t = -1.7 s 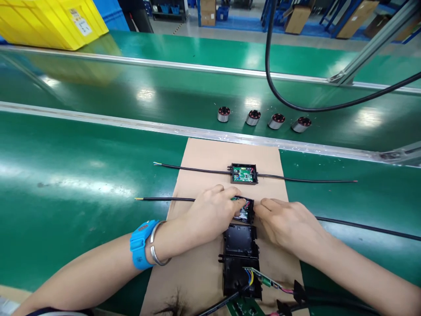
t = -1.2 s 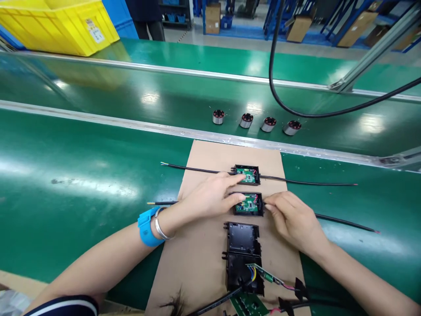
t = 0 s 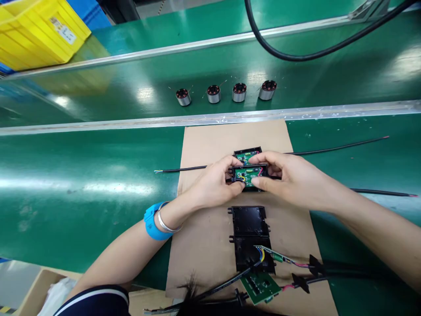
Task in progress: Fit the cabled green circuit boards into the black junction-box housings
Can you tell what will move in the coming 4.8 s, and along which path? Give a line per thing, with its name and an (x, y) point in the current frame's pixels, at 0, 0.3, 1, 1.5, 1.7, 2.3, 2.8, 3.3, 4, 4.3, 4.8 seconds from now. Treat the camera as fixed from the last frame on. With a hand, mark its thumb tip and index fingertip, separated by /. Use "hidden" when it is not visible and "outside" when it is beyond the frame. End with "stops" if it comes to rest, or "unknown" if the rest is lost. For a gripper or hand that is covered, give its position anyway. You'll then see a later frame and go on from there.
black housing with fitted cabled board: (250, 177) (250, 179) (244, 193) (256, 172) stops
cabled green circuit board: (274, 255) (274, 255) (274, 255) (274, 255) (274, 255) (271, 224) (258, 215) (253, 220) (256, 211) (254, 213) (253, 219)
left hand: (243, 186)/(245, 169) (246, 186)/(246, 171) (233, 204)/(236, 186) (229, 180)/(227, 182) (239, 217)/(233, 211) (243, 252)/(248, 232) (227, 223)/(231, 222) (223, 234)/(231, 217) (242, 228)/(243, 216) (241, 231)/(244, 215) (254, 231)/(257, 202)
right hand: (253, 179)/(248, 168) (257, 181)/(253, 170) (269, 196)/(259, 186) (281, 178)/(274, 173) (281, 225)/(276, 223) (273, 235)/(267, 225) (271, 225)/(241, 225) (262, 230)/(243, 222) (262, 204)/(265, 209) (257, 204)/(263, 213) (255, 209)/(257, 206)

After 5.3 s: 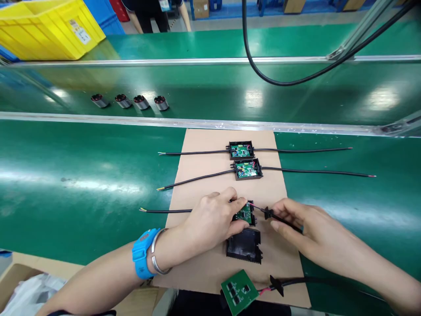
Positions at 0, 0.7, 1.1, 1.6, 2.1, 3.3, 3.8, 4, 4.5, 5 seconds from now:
cabled green circuit board: (242, 212) (243, 213) (244, 212) (245, 214) (246, 211) (241, 203) stops
left hand: (243, 224)/(245, 202) (244, 222)/(247, 201) (242, 214)/(245, 201) (240, 212)/(244, 202) (237, 214)/(247, 201) (247, 206)/(245, 191) (243, 204)/(243, 194) stops

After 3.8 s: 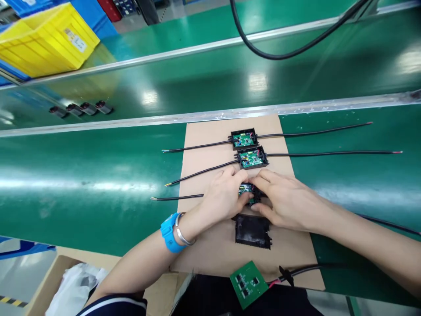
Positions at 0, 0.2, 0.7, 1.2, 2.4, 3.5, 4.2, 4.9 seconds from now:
black junction-box housing: (247, 195) (246, 194) (248, 196) (250, 196) (245, 196) (242, 195) (249, 180) (249, 180)
cabled green circuit board: (247, 193) (245, 192) (248, 194) (249, 194) (246, 197) (241, 194) (249, 181) (249, 181)
left hand: (249, 193)/(248, 183) (248, 194)/(248, 182) (249, 195)/(246, 184) (249, 192)/(246, 183) (235, 201)/(252, 191) (225, 196)/(226, 197) (223, 218)/(225, 206) (242, 270)/(246, 234)
right hand: (256, 202)/(246, 183) (257, 204)/(248, 179) (274, 198)/(266, 204) (270, 198)/(260, 196) (269, 197)/(261, 196) (234, 204)/(234, 196) (282, 221)/(265, 201) (283, 277)/(276, 255)

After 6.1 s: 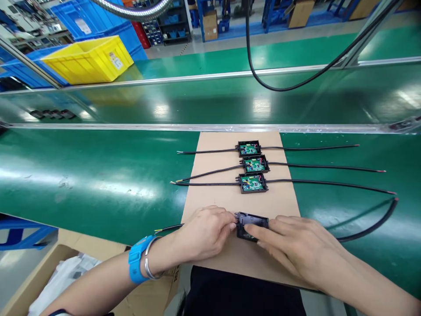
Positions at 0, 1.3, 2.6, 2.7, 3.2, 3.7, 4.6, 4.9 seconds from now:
left hand: (232, 225)/(237, 227) (241, 236)/(247, 224) (247, 238)/(249, 219) (251, 239)/(255, 219) (258, 236)/(261, 219) (259, 233)/(261, 217) (256, 239)/(260, 221) (255, 241)/(264, 223)
right hand: (264, 238)/(248, 229) (273, 228)/(261, 229) (263, 241)/(255, 225) (266, 237)/(258, 224) (279, 237)/(270, 218) (286, 231)/(273, 226) (279, 238)/(270, 213) (277, 237)/(269, 213)

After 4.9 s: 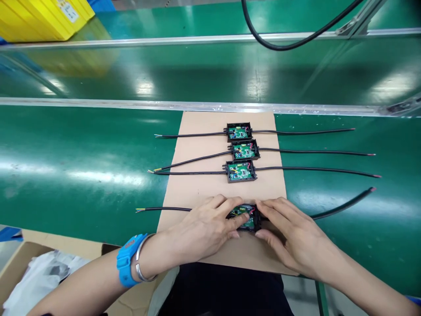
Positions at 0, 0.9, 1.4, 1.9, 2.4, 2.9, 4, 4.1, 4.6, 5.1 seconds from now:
left hand: (240, 234)/(250, 215) (244, 241)/(251, 225) (231, 238)/(250, 224) (234, 238)/(248, 224) (218, 225)/(231, 216) (241, 239)/(254, 214) (220, 219)/(225, 212) (222, 225)/(231, 211) (230, 214)/(228, 215) (230, 218)/(235, 210)
right hand: (262, 229)/(256, 204) (265, 224)/(260, 211) (261, 221)/(253, 208) (261, 230)/(255, 210) (260, 232)/(255, 216) (270, 220)/(259, 213) (244, 223)/(237, 216) (244, 220)/(240, 217) (245, 207)/(248, 216) (249, 213)/(247, 215)

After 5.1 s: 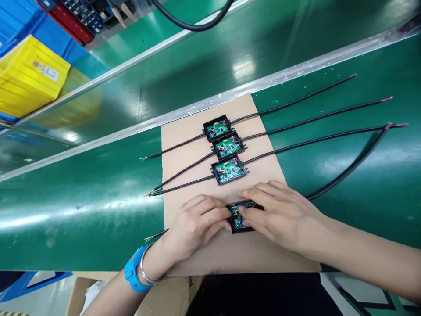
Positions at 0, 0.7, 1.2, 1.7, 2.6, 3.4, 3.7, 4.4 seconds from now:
left hand: (228, 224)/(232, 215) (235, 227)/(235, 215) (235, 226)/(234, 216) (230, 229)/(237, 208) (223, 216)/(225, 206) (237, 241)/(232, 198) (237, 241)/(232, 198) (241, 243)/(247, 214)
right hand: (247, 214)/(247, 215) (251, 209)/(242, 205) (243, 205)/(241, 205) (252, 212)/(240, 203) (246, 214)/(243, 210) (243, 219)/(238, 210) (250, 223)/(242, 209) (279, 221)/(266, 212)

